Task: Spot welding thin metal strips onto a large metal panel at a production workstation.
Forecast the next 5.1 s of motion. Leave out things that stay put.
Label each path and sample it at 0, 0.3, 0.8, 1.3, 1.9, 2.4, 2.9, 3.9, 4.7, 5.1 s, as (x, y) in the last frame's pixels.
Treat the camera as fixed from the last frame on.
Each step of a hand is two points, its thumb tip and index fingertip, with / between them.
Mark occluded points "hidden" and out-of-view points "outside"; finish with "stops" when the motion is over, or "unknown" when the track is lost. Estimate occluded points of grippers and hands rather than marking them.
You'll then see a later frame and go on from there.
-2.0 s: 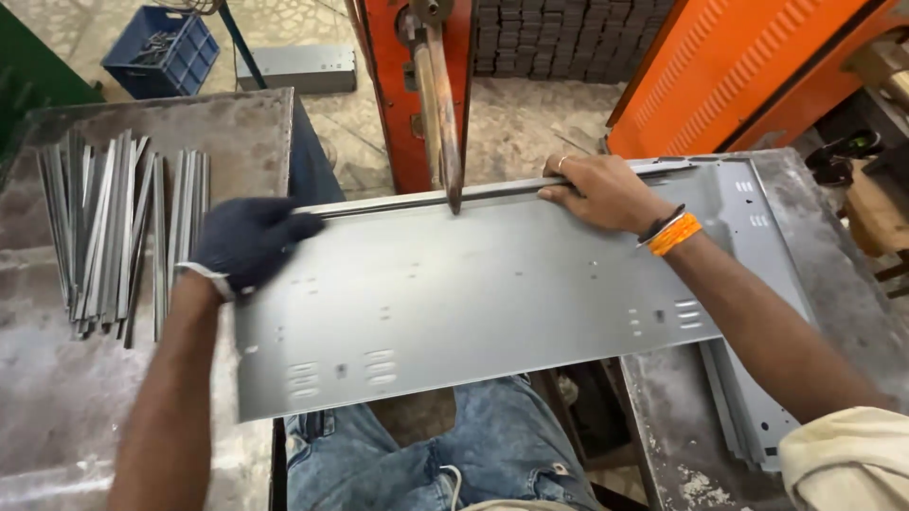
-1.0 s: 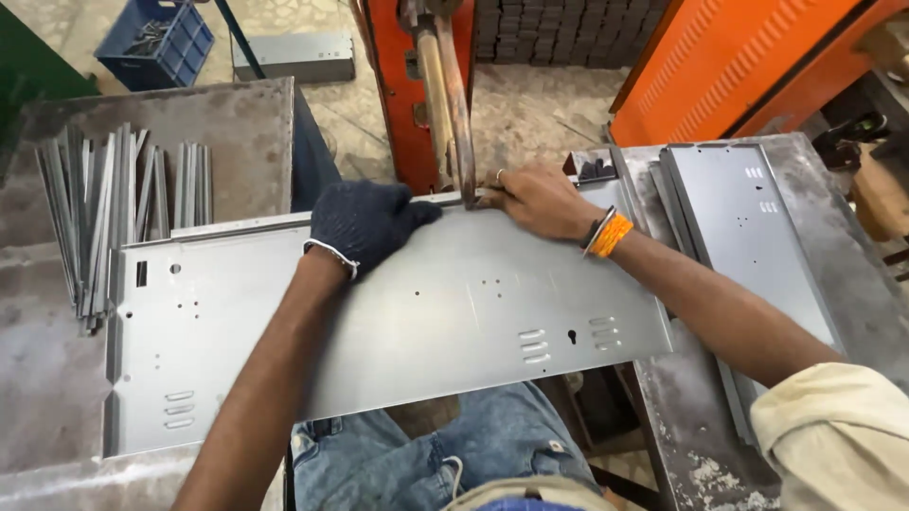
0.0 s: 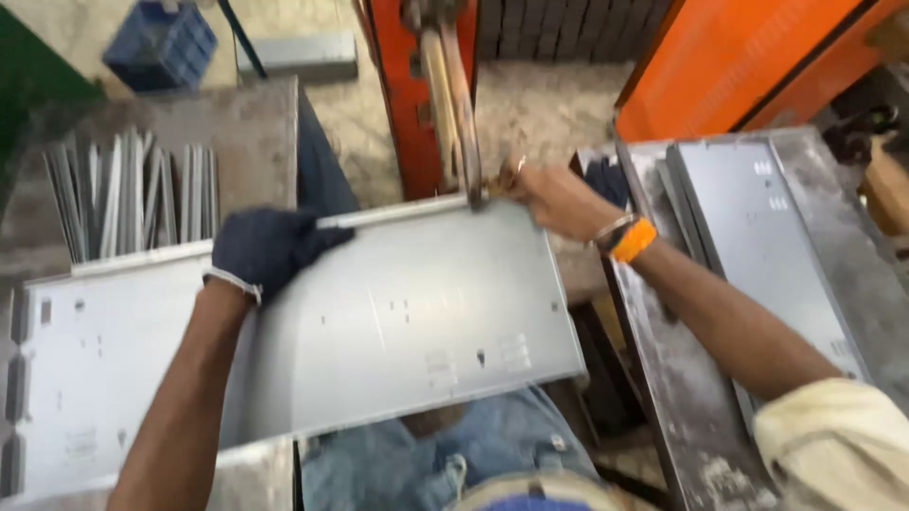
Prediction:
large grey vented metal panel: (291, 334) (320, 361) (387, 416) (401, 417) outside (192, 448) stops
large grey vented metal panel: (763, 263) (763, 263) (763, 263) (763, 263) (763, 263) (763, 263) (763, 263) (732, 166) (557, 250) (514, 245)
long metal guide bar: (291, 230) (314, 253) (420, 318) (451, 320) (470, 285) (405, 338) (715, 296) (895, 159) (790, 211) (834, 225)
thin metal strip: (291, 238) (315, 263) (416, 331) (408, 339) (100, 509) outside hidden hidden hidden hidden
left hand: (344, 232)/(308, 241) (360, 261)/(322, 268) (434, 338)/(396, 333) (423, 341)/(404, 329) (124, 486)/(123, 484) (335, 350)/(344, 335) (618, 301)/(616, 288) (651, 196)/(638, 184) (525, 302)/(546, 281) (493, 289)/(514, 271)
right hand: (534, 199)/(510, 172) (527, 204)/(519, 187) (503, 322)/(504, 287) (501, 319)/(503, 306) (523, 297)/(527, 293) (476, 340)/(482, 339) (693, 293)/(692, 284) (823, 185)/(837, 213) (804, 187)/(771, 198) (848, 202)/(826, 208)

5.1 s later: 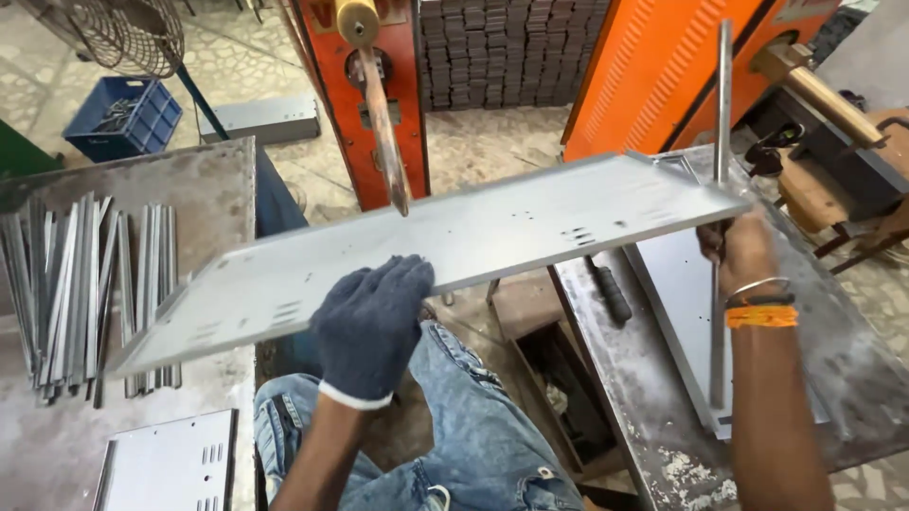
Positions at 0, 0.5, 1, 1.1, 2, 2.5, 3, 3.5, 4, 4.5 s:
large grey vented metal panel: (433, 253) (379, 239) (393, 236) (400, 236) (423, 232) (425, 239) (420, 239) (406, 245) (401, 245) (396, 244)
long metal guide bar: (720, 213) (492, 180) (417, 158) (433, 156) (445, 153) (447, 154) (448, 160) (408, 158) (400, 161) (396, 162)
thin metal strip: hidden hidden hidden hidden hidden (147, 292) (139, 243) (256, 268) (396, 172) (399, 169)
thin metal strip: hidden hidden (104, 285) (104, 285) (154, 272) (169, 304) stops
left hand: (409, 291)/(424, 272) (397, 295)/(406, 264) (363, 319)/(367, 291) (306, 329)/(296, 315) (205, 355)/(205, 361) (179, 368)/(175, 369) (130, 370)/(139, 363) (51, 327)/(58, 317) (258, 205)/(243, 201) (200, 217)/(202, 207)
right hand: (727, 191)/(711, 199) (486, 192)/(480, 176) (413, 160)/(422, 153) (420, 156)/(425, 153) (440, 154)/(443, 151) (439, 156)/(444, 153) (432, 161)/(436, 158) (407, 153)/(416, 151) (408, 166)/(408, 160) (417, 163)/(410, 156)

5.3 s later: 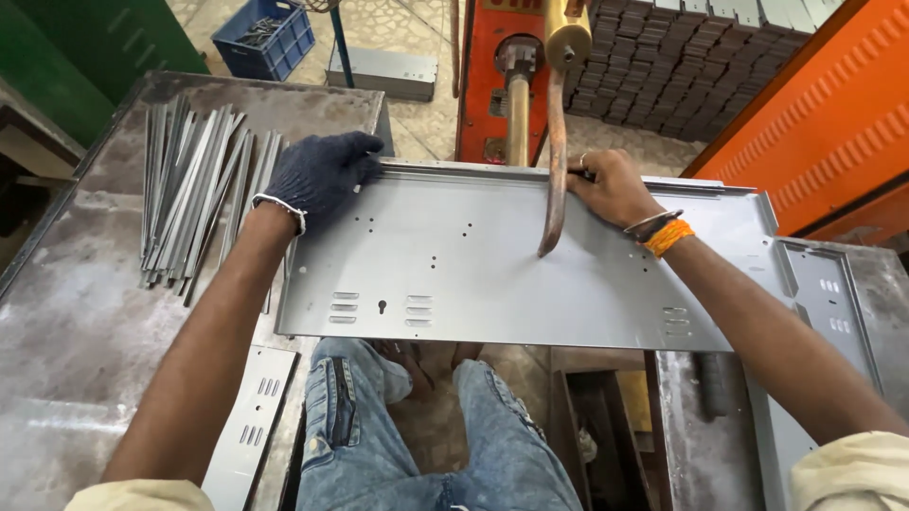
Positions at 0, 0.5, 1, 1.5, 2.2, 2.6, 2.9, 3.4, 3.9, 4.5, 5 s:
large grey vented metal panel: (528, 258) (523, 265) (521, 322) (532, 343) (599, 346) (604, 348) (633, 348) (703, 374) (675, 373) (490, 329) (446, 340)
long metal guide bar: (551, 173) (551, 178) (556, 228) (568, 245) (632, 253) (637, 255) (654, 250) (718, 271) (693, 268) (521, 235) (456, 239)
thin metal strip: (551, 182) (550, 187) (555, 235) (566, 252) (630, 262) (635, 263) (652, 259) (716, 280) (692, 277) (519, 244) (453, 247)
left hand: (378, 165)/(378, 148) (367, 177)/(373, 167) (358, 225)/(367, 209) (365, 243)/(376, 224) (429, 244)/(442, 228) (437, 241)/(443, 232) (461, 238)/(466, 222) (514, 202)/(526, 211) (505, 227)/(496, 222) (356, 230)/(333, 201) (512, 249)/(498, 240)
right hand: (568, 180)/(565, 170) (581, 187)/(593, 185) (592, 236)/(607, 238) (607, 254)/(628, 259) (640, 266)/(671, 268) (647, 262)/(658, 251) (650, 256)/(686, 263) (713, 274)/(749, 282) (688, 274)/(722, 283) (593, 247)/(613, 249) (567, 252)/(591, 259)

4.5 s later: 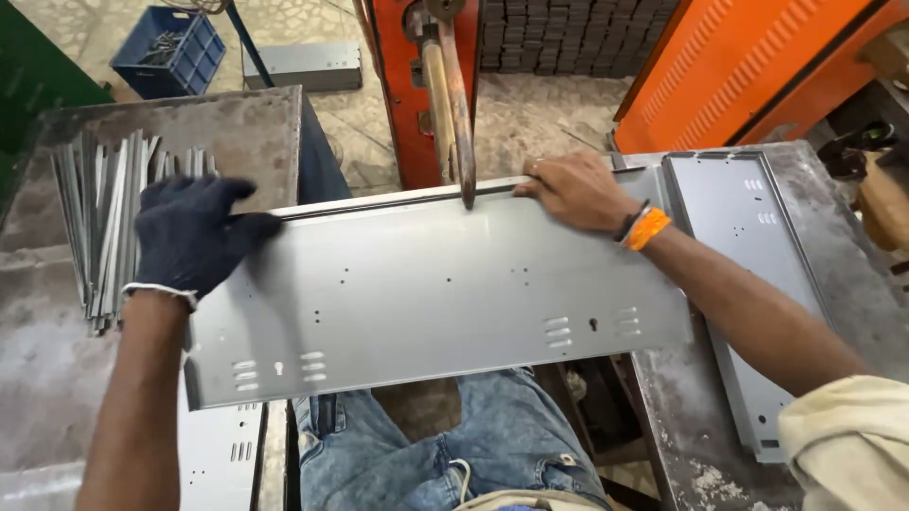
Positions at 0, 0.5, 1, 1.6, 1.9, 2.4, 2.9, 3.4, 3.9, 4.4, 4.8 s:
large grey vented metal panel: (440, 287) (403, 308) (397, 308) (299, 324) (292, 313) (293, 331) (373, 408) (364, 418) (332, 427) outside (215, 440)
long metal guide bar: (447, 192) (387, 210) (382, 212) (306, 220) (293, 223) (290, 238) (380, 316) (410, 319) (572, 302) (476, 314) (409, 344)
thin metal strip: (447, 200) (387, 219) (381, 221) (306, 230) (294, 229) (290, 246) (373, 327) (376, 338) (317, 344) outside outside
left hand: (283, 223)/(254, 200) (442, 206)/(428, 202) (449, 212)/(425, 213) (358, 220)/(345, 217) (346, 224)/(326, 225) (348, 239)/(324, 243) (417, 316)/(392, 317) (412, 334)/(398, 325) (351, 331)/(333, 336) outside (314, 343)/(333, 341)
right hand: (518, 188)/(539, 186) (496, 198)/(521, 200) (498, 198)/(511, 193) (534, 199)/(519, 195) (510, 195)/(494, 179) (493, 202)/(499, 192) (505, 302)/(513, 262) (431, 344)/(437, 301) (595, 308)/(603, 297) (500, 319)/(510, 311) (449, 348)/(455, 339)

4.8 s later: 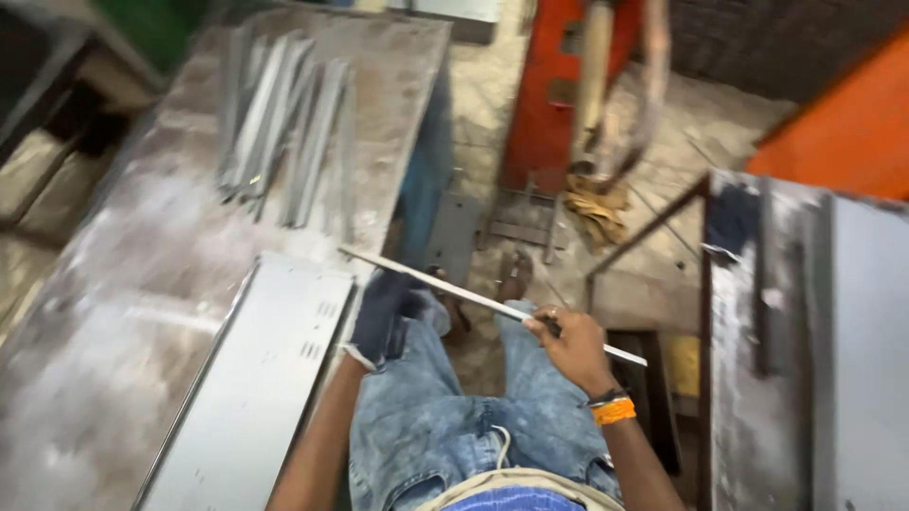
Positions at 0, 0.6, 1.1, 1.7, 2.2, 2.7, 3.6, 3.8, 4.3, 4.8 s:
large grey vented metal panel: (869, 355) (869, 355) (869, 355) (816, 279) (793, 229) (595, 214) (573, 211) (577, 207) (606, 215) (613, 218)
long metal guide bar: (491, 305) (839, 387) (861, 377) outside outside outside (631, 133) (659, 125) (681, 128) (678, 128)
left hand: (405, 274)/(420, 279) (711, 349)/(719, 352) (710, 347)/(716, 352) (802, 262)/(785, 264) (721, 273)/(714, 253) (627, 261)/(655, 242) (609, 282)/(628, 256) (570, 287)/(584, 267) (358, 239)/(350, 240) (351, 243)/(347, 250)
right hand: (530, 322)/(537, 316) (816, 351)/(831, 355) (846, 357)/(851, 352) outside outside outside (651, 135)/(662, 113) (663, 132)/(666, 123) (678, 127)/(692, 126) (675, 128)/(686, 129)

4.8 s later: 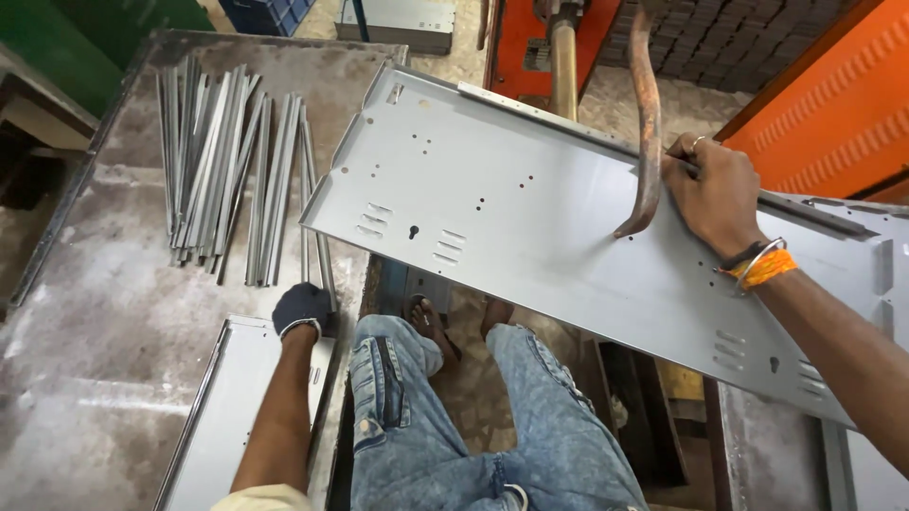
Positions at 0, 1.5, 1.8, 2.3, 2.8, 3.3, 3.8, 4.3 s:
large grey vented metal panel: (596, 238) (597, 228) (579, 237) (573, 255) (578, 260) (580, 251) (586, 248) (587, 253)
long metal guide bar: (665, 159) (667, 158) (642, 154) (604, 152) (626, 160) (615, 153) stops
thin metal strip: hidden (275, 193) (283, 184) (365, 239) (615, 171) (611, 163) stops
left hand: (322, 292)/(317, 299) (296, 293)/(271, 284) (244, 310)/(254, 301) (104, 286)/(116, 276) (449, 181)/(440, 180) (395, 175)/(392, 164) (383, 141)/(391, 132) (384, 137)/(393, 128)
right hand: (662, 160)/(673, 158) (670, 157)/(670, 150) (652, 159)/(652, 152) (610, 148)/(640, 153) (625, 160)/(632, 160) (630, 158)/(648, 162) (614, 166)/(621, 157) (606, 166)/(614, 159)

